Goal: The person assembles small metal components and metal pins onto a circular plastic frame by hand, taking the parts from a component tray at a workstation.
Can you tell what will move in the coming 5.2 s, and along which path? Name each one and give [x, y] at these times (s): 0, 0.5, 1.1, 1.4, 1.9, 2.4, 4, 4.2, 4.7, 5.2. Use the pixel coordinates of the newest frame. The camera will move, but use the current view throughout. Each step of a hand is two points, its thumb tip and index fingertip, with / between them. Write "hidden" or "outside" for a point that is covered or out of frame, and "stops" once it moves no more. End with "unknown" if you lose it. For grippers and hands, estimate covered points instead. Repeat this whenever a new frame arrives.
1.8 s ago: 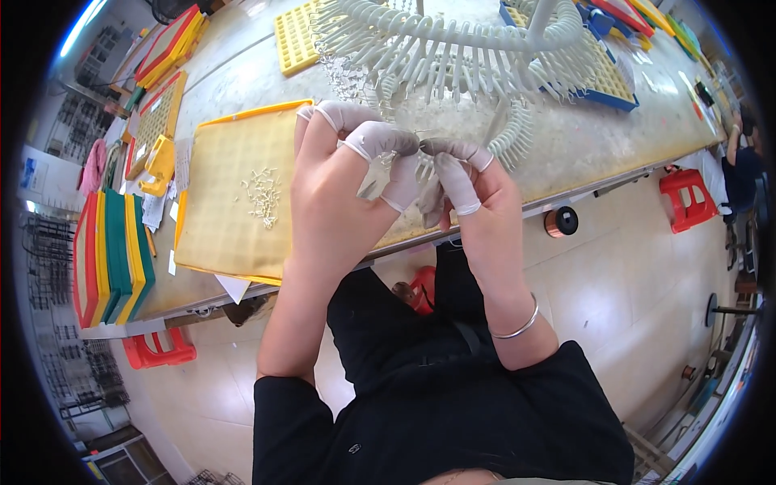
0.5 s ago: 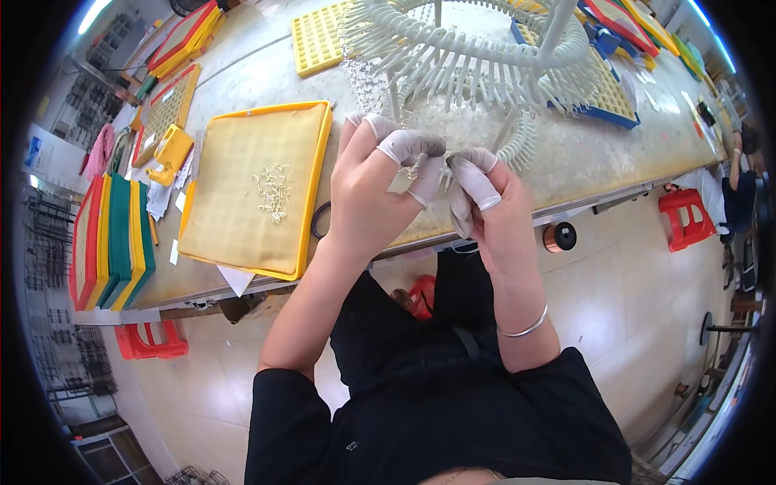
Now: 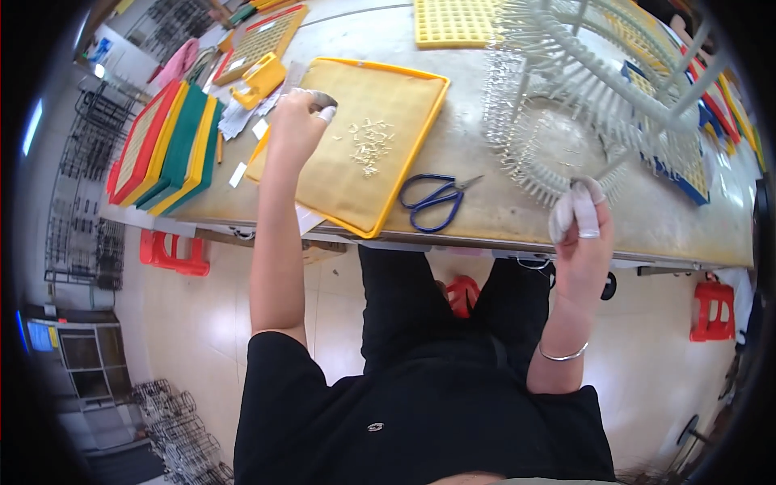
small metal pin: hidden [342, 124] [544, 190] [542, 190] [557, 180] [558, 173] hidden hidden hidden hidden
small metal pin: hidden hidden hidden hidden hidden hidden [394, 134] [464, 160] [531, 204] [537, 206]
left hand: [328, 110]/[328, 102] [339, 127]/[337, 119] [530, 196]/[526, 176] [524, 195]/[528, 180] [536, 172]/[553, 167] [529, 173]/[549, 163] [385, 138]/[377, 129] [454, 163]/[443, 142] [519, 209]/[529, 192] [516, 209]/[529, 199]
right hand: [578, 187]/[570, 177] [578, 189]/[569, 179] [552, 197]/[546, 186] [550, 197]/[547, 189] [563, 196]/[560, 186] [562, 186]/[563, 179] [566, 208]/[563, 199] [557, 209]/[555, 197] [531, 210]/[533, 202] [545, 210]/[540, 202]

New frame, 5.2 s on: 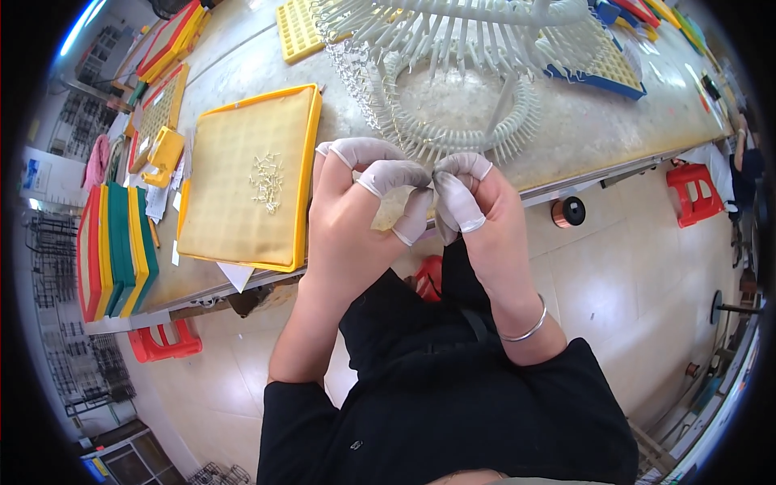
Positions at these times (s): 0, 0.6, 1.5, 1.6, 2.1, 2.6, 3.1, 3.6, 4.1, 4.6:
small metal pin: [433, 181] [441, 158] [435, 152] [438, 157] hidden hidden hidden hidden hidden hidden
small metal pin: hidden hidden hidden hidden hidden [262, 161] [353, 156] [442, 174] [442, 171] [441, 167]
left hand: [412, 192]/[416, 178] [415, 161]/[426, 148] [412, 160]/[415, 144] [414, 165]/[417, 148] [239, 189]/[239, 180] [257, 164]/[253, 156] [338, 163]/[331, 152] [421, 175]/[429, 162] stops
right hand: [442, 181]/[436, 174] [450, 180]/[450, 165] [446, 165]/[444, 163] [447, 171]/[443, 173] [452, 175]/[449, 163] [461, 173]/[455, 165] [455, 178]/[447, 166] [450, 188]/[449, 174] [452, 187]/[451, 177] [453, 171]/[452, 165]

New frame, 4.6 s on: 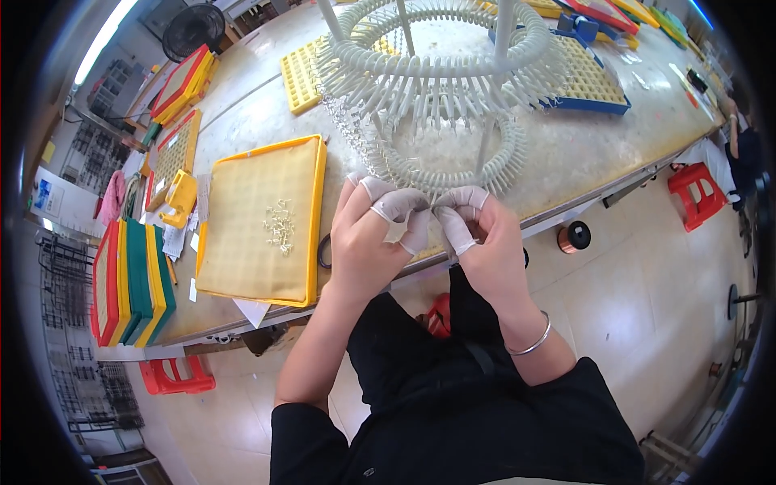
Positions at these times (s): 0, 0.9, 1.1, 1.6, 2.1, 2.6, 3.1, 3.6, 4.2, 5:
small metal pin: hidden [268, 220] [260, 217] [396, 231] [426, 228] [426, 235] [432, 222] [437, 211] hidden hidden
left hand: [414, 214]/[417, 202] [265, 222]/[264, 219] [261, 223]/[257, 218] [379, 237]/[378, 223] [414, 239]/[410, 223] [414, 247]/[408, 231] [412, 226]/[418, 215] [415, 220]/[424, 207] [394, 224]/[386, 214] [270, 208]/[266, 206]
right hand: [442, 209]/[442, 203] [468, 216]/[460, 211] [466, 218]/[458, 211] [444, 234]/[433, 218] [430, 239]/[429, 230] [434, 240]/[433, 230] [441, 232]/[440, 224] [446, 217]/[448, 208] [452, 221]/[446, 219] [440, 240]/[436, 223]

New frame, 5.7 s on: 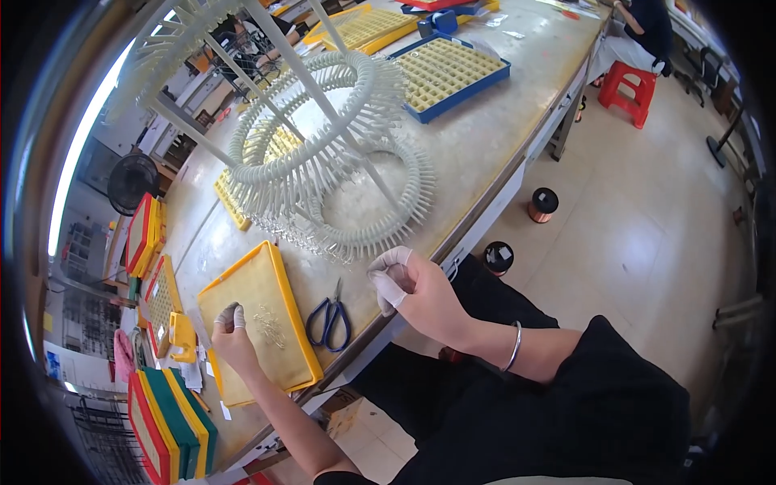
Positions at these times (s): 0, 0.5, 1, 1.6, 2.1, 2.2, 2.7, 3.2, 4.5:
small metal pin: [239, 306] [268, 310] [369, 269] [368, 259] [371, 269] hidden hidden hidden hidden
small metal pin: hidden hidden hidden hidden hidden hidden hidden [253, 300] [388, 292]
left hand: [239, 312]/[236, 308] [269, 316]/[263, 312] [360, 282]/[356, 273] [359, 279]/[356, 267] [360, 278]/[355, 271] [349, 286]/[337, 281] [252, 311]/[248, 305] [252, 306]/[246, 300] [384, 306]/[374, 294]
right hand: [378, 282]/[377, 273] [383, 279]/[381, 272] [380, 279]/[382, 268] [378, 261]/[378, 251] [388, 279]/[388, 286] [388, 278]/[388, 281] [395, 277]/[396, 269] [403, 276]/[402, 268] [393, 292]/[391, 287]

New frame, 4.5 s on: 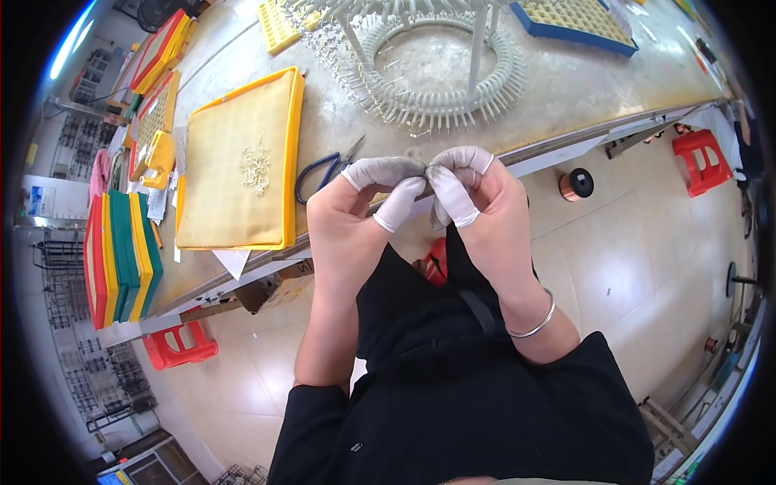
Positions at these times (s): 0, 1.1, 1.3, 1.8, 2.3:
small metal pin: [426, 175] [426, 154] [425, 151] [428, 140] [413, 147]
left hand: [414, 188]/[408, 168] [403, 161]/[408, 148] [402, 159]/[410, 145] [405, 155]/[416, 141] [372, 164]/[367, 151]
right hand: [434, 177]/[432, 171] [439, 175]/[439, 163] [437, 174]/[439, 163] [439, 144]/[440, 136] [440, 158]/[433, 159]

